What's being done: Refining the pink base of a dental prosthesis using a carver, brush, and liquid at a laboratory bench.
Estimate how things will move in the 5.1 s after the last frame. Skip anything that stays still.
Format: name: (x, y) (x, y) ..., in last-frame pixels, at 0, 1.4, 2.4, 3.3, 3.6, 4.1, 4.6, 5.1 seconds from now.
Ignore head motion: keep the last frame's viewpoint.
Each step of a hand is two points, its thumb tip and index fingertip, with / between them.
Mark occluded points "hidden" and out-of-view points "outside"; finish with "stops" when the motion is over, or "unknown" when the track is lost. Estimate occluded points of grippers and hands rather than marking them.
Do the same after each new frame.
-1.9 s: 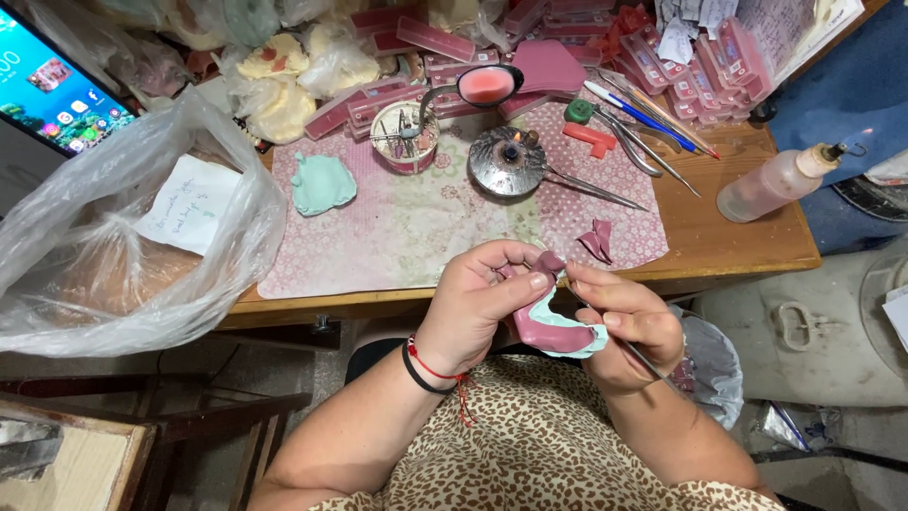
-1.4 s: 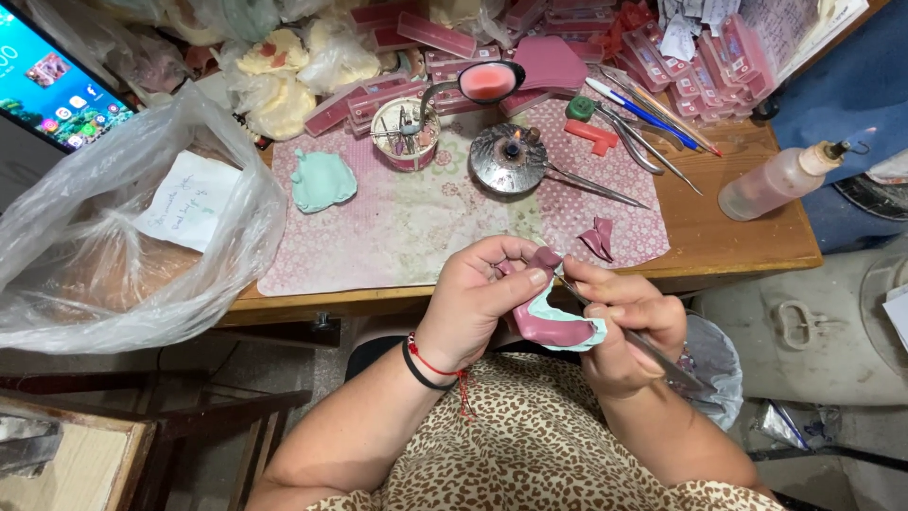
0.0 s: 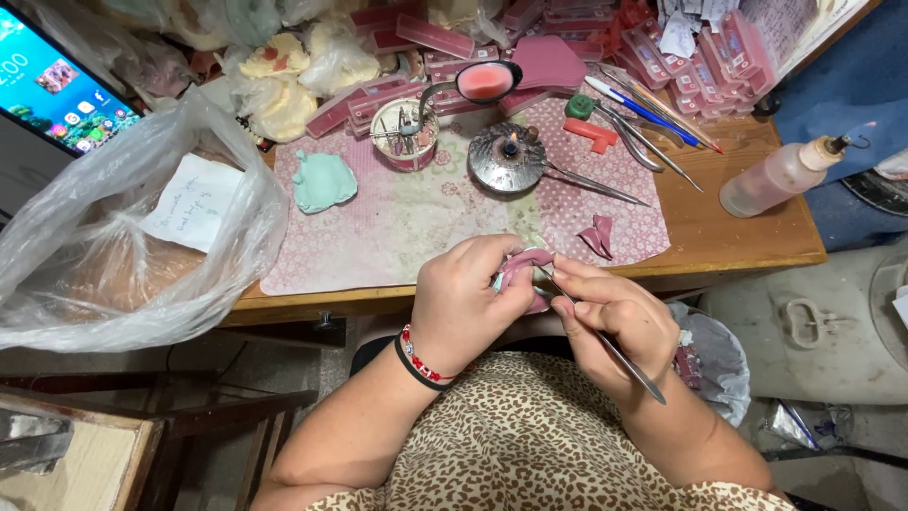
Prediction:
mint-green dental cast with pink wax rim: (525, 278) (536, 300) (515, 324) (505, 332) stops
flat-handled steel scalpel: (603, 336) (681, 308) (709, 376) (634, 358) (633, 356) (632, 348) (637, 349) (645, 348)
small pink wax piece: (538, 257) (608, 263) hidden hidden hidden hidden hidden hidden
left hand: (528, 265)/(523, 250) (526, 282)/(511, 232) (529, 285)/(548, 274) (530, 286)/(550, 285) (533, 284)/(552, 285) (534, 287)/(553, 291) stops
right hand: (553, 298)/(575, 319) (611, 253)/(670, 282) (680, 341)/(634, 313) (564, 348)/(574, 341) (560, 347)/(573, 340) (562, 343)/(577, 337) (567, 345)/(592, 340) (573, 348)/(596, 341)

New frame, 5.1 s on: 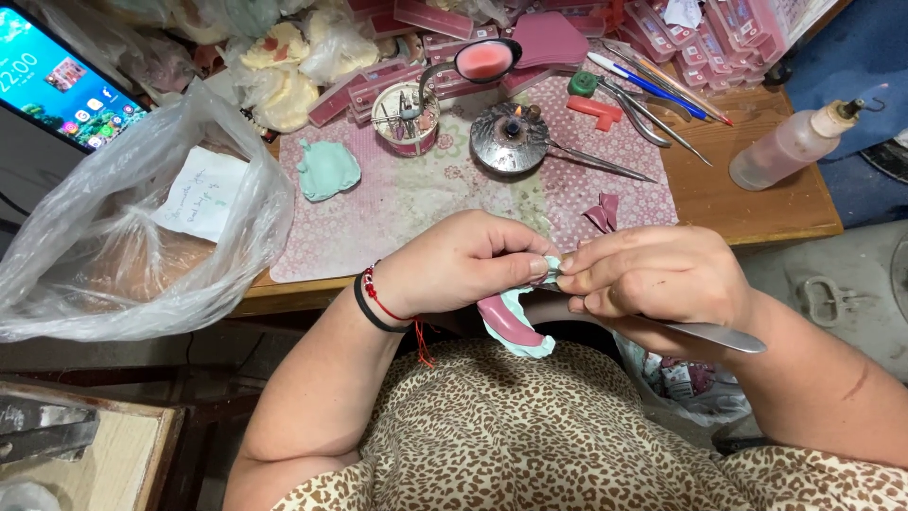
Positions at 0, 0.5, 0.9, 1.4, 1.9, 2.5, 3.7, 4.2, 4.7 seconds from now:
mint-green dental cast with pink wax rim: (512, 315) (508, 320) (504, 324) (463, 238) (463, 223) stops
flat-handled steel scalpel: (654, 319) (660, 324) (656, 327) (759, 256) (630, 267) (787, 328) (630, 215) stops
double-ended metal wax carver: (658, 122) (658, 122) (658, 122) (658, 122) (658, 122) (658, 122) (658, 122) (658, 122) (639, 111)
left hand: (543, 268)/(562, 270) (543, 276)/(560, 280) (543, 283)/(552, 288) (445, 227)/(458, 197) (443, 222)/(432, 201) (449, 259)/(422, 187) (468, 258)/(426, 198) stops
right hand: (579, 318)/(602, 311) (586, 320)/(607, 314) (585, 324)/(600, 322) (704, 183)/(688, 177) (604, 225)/(616, 238) (779, 320)/(781, 301) (682, 136)/(668, 124) (699, 111)/(695, 111) (675, 126)/(666, 123)

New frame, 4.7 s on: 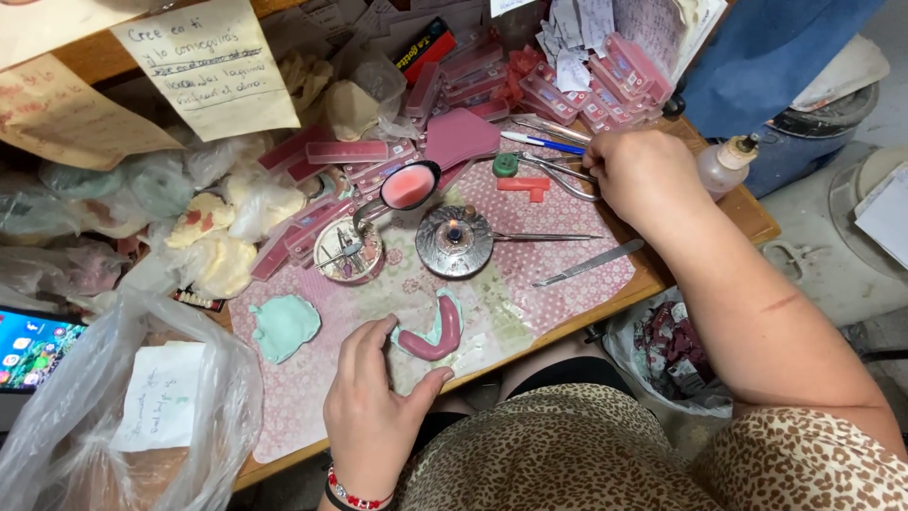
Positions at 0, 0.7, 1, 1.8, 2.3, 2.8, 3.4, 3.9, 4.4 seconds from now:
double-ended metal wax carver: (565, 169) (594, 156) (538, 245) (534, 239) stops
left hand: (445, 368)/(389, 322) (448, 366)/(388, 315) (439, 362)/(392, 313) (436, 367)/(406, 312) stops
right hand: (602, 169)/(593, 168) (618, 184)/(575, 149) (515, 238)/(507, 216) (544, 222)/(519, 219) (536, 224)/(518, 221) stops

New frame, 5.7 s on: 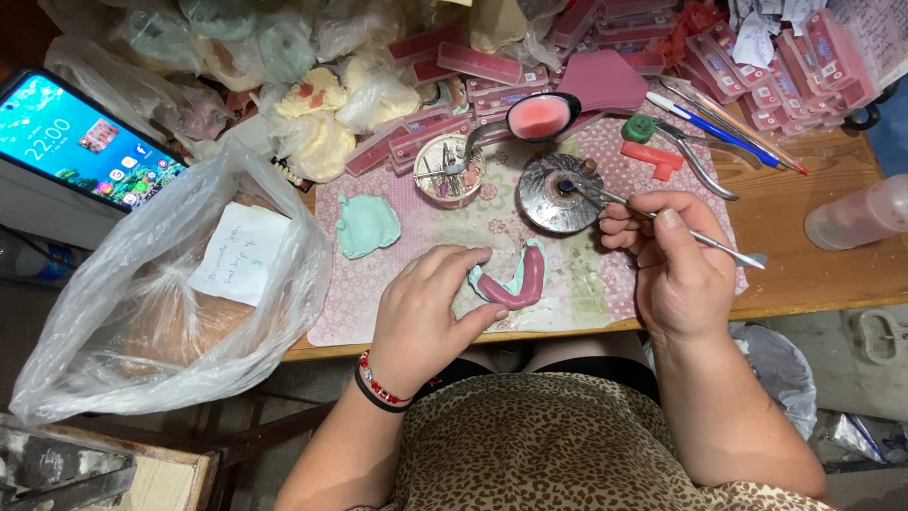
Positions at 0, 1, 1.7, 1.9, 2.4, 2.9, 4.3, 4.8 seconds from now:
double-ended metal wax carver: (667, 223) (617, 314) (631, 321) (630, 317) (663, 280) (641, 248) (613, 352) (610, 353)
right hand: (665, 214)/(638, 202) (588, 291)/(574, 291) (594, 300)/(581, 306) (593, 299)/(579, 305) (623, 253)/(601, 242) (622, 231)/(605, 204) (579, 330)/(562, 322) (576, 327)/(560, 324)

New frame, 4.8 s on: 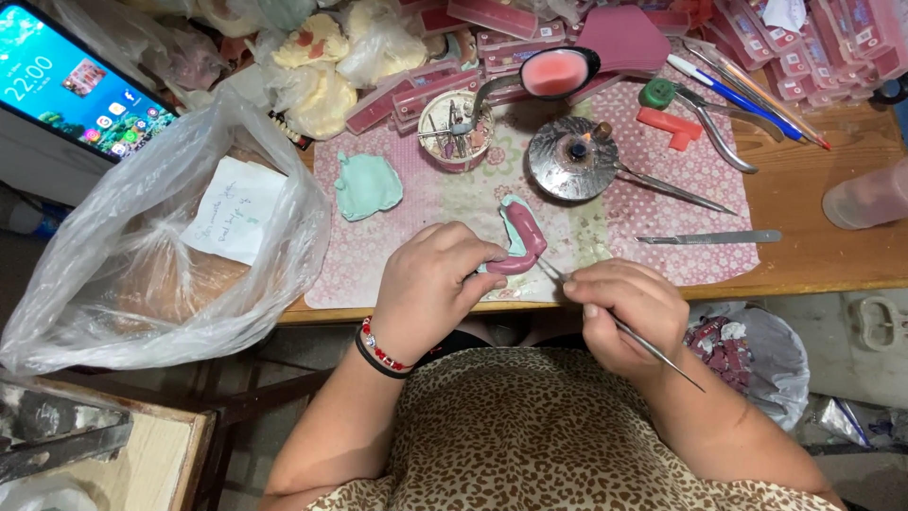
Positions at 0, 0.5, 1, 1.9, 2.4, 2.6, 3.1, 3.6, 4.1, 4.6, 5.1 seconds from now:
mint-green dental cast with pink wax rim: (516, 243) (517, 243) (516, 241) (512, 248) (515, 244) (513, 245) (503, 265) (521, 331) (535, 308) (561, 300) (565, 267)
double-ended metal wax carver: (620, 324) (617, 325) (579, 334) (660, 271) (726, 125) (711, 119) (755, 145) stops
plastic alcohol torch bottle: (870, 197) (870, 197) (870, 197) (870, 197) (870, 197) (870, 197) (870, 197) (870, 197) (870, 197) (870, 197) outside
left hand: (502, 275)/(499, 257) (503, 276)/(497, 258) (503, 280)/(495, 258) (501, 283)/(492, 253) (504, 282)/(497, 247) (503, 280)/(501, 249) (488, 291)/(491, 269) (491, 363)/(505, 330) (547, 369)/(506, 227) (572, 343)/(536, 257) (577, 315)/(541, 220)
right hand: (584, 298)/(567, 295) (582, 298)/(565, 301) (544, 304)/(531, 306) (656, 310)/(633, 255) (751, 129)/(756, 110) (739, 143)/(730, 120) (613, 241)/(606, 213) (562, 300)/(572, 261) (579, 296)/(624, 263) (869, 253)/outside (851, 191)/outside

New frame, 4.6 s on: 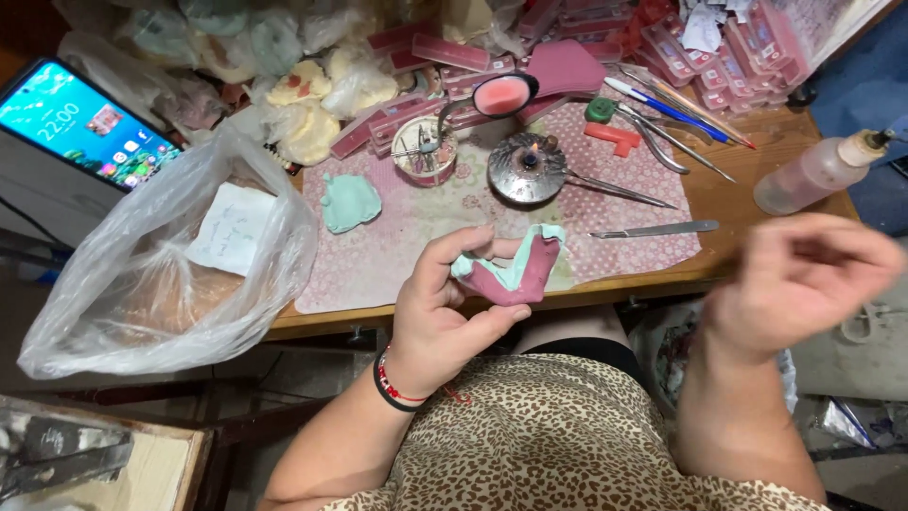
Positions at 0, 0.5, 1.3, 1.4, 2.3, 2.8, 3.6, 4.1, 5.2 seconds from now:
mint-green dental cast with pink wax rim: (511, 274) (513, 246) (494, 230) (493, 230) (496, 243) (493, 250) (481, 260) (482, 267) (485, 274)
flat-handled steel scalpel: (655, 230) (655, 230) (655, 230) (655, 230) (655, 230) (647, 235) (676, 264) (605, 329) (602, 332)
plastic alcohol torch bottle: (816, 173) (815, 171) (571, 290) (564, 291) (818, 171) (801, 173) stops
left hand: (525, 313)/(486, 237) (528, 288)/(489, 206) (513, 272)/(462, 187) (512, 271)/(463, 190) (510, 284)/(473, 221) (502, 290)/(471, 224) (506, 296)/(456, 238) (507, 305)/(457, 240) (504, 309)/(465, 252)
right hand: (774, 221)/(823, 249) (775, 179)/(840, 162) (554, 322)/(586, 255) (546, 329)/(581, 257) (799, 190)/(892, 161) (684, 250)/(665, 230) (652, 328)/(666, 238) (564, 322)/(564, 305) (546, 318)/(571, 317)

